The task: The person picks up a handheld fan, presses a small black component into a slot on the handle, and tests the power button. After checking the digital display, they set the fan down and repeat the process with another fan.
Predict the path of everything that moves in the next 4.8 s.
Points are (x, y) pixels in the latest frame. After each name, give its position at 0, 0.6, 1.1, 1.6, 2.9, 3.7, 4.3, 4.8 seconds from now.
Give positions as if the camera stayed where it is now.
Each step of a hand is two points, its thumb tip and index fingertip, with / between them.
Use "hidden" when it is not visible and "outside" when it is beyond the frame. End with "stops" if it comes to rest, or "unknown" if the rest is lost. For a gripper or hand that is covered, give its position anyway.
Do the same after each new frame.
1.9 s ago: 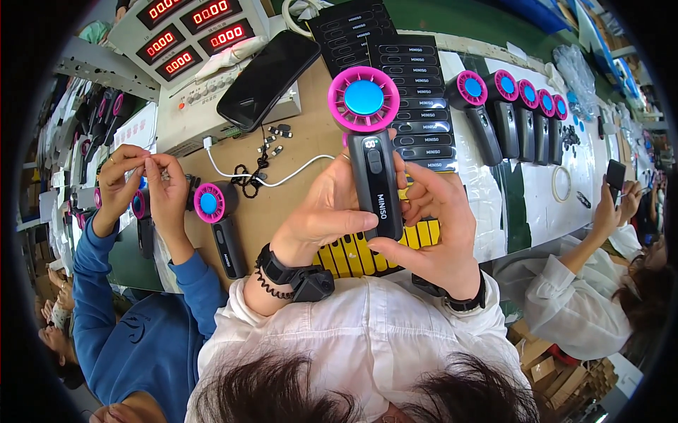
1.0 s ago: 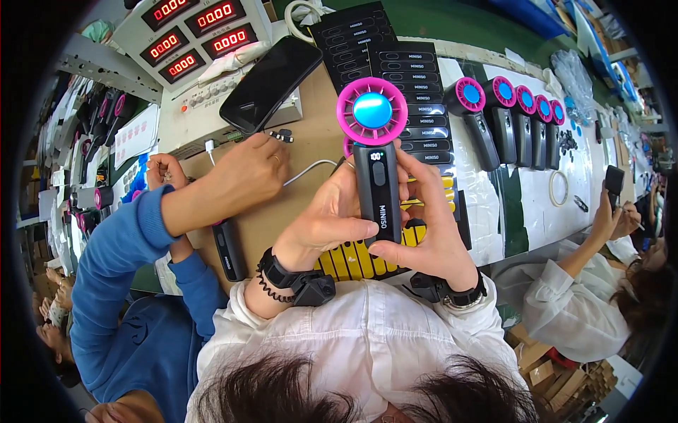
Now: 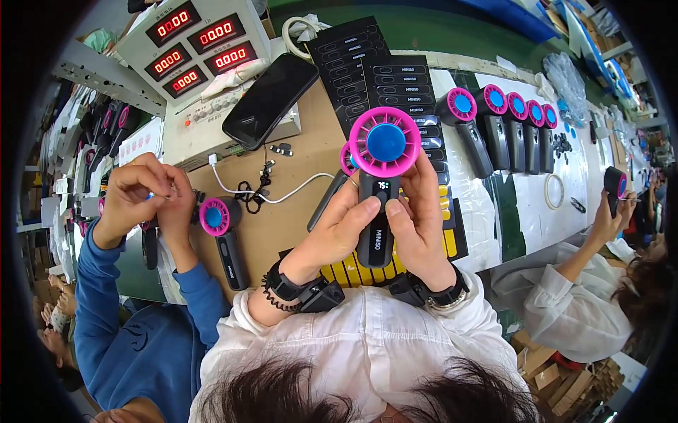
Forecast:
black handheld fan with pink and blue head: (381, 176) (378, 178) (377, 179) (384, 182) (380, 181) (364, 198) (356, 226) (312, 224)
left hand: (376, 202)/(384, 164) (359, 176)/(385, 171) (352, 173)/(385, 171) (361, 180)/(382, 163) (353, 171)/(385, 173) (364, 195)/(377, 175) (363, 254)/(343, 198) (324, 230)/(305, 187)
right hand: (393, 202)/(411, 139) (384, 200)/(408, 139) (372, 209)/(406, 140) (378, 203)/(410, 140) (374, 204)/(404, 141) (369, 216)/(387, 155) (353, 216)/(349, 180) (362, 224)/(354, 185)

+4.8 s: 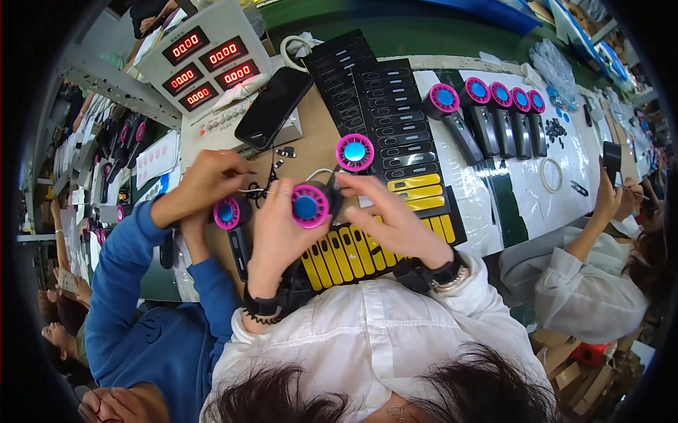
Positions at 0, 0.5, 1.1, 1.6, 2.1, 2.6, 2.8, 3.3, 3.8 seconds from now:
black handheld fan with pink and blue head: (310, 211) (264, 226) (254, 232) stops
black handheld fan with pink and blue head: (345, 171) (345, 171) (351, 183) (365, 191) (361, 188) (361, 185) stops
left hand: (324, 220)/(305, 181) (276, 223)/(251, 195) (316, 203)/(287, 171) (365, 207)/(366, 199) (360, 205)/(366, 193) (358, 204)/(366, 186) (359, 202)/(366, 182) stops
right hand: (356, 209)/(347, 175) (368, 175)/(356, 135) (374, 176)/(354, 146) (371, 176)/(360, 140) (375, 142)/(357, 137) (378, 137)/(357, 135) stops

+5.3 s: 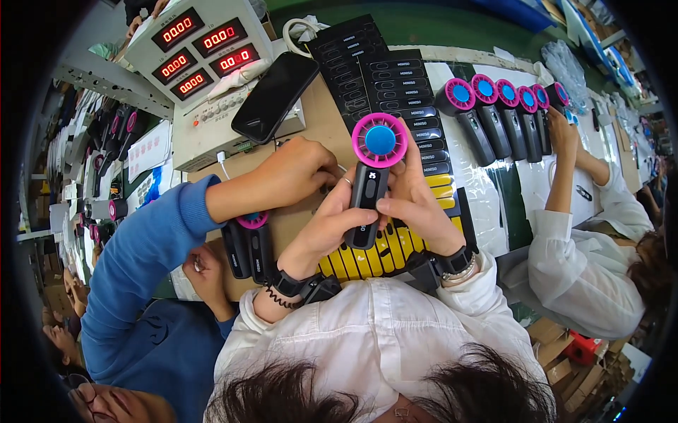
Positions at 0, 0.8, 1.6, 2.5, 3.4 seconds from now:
left hand: (377, 207)/(380, 169) (365, 217)/(371, 155) (358, 216)/(368, 157) (365, 214)/(373, 161) (376, 216)/(375, 168)
right hand: (381, 196)/(396, 124) (370, 189)/(394, 122) (366, 179)/(388, 119) (379, 160)/(387, 118) (383, 138)/(381, 118)

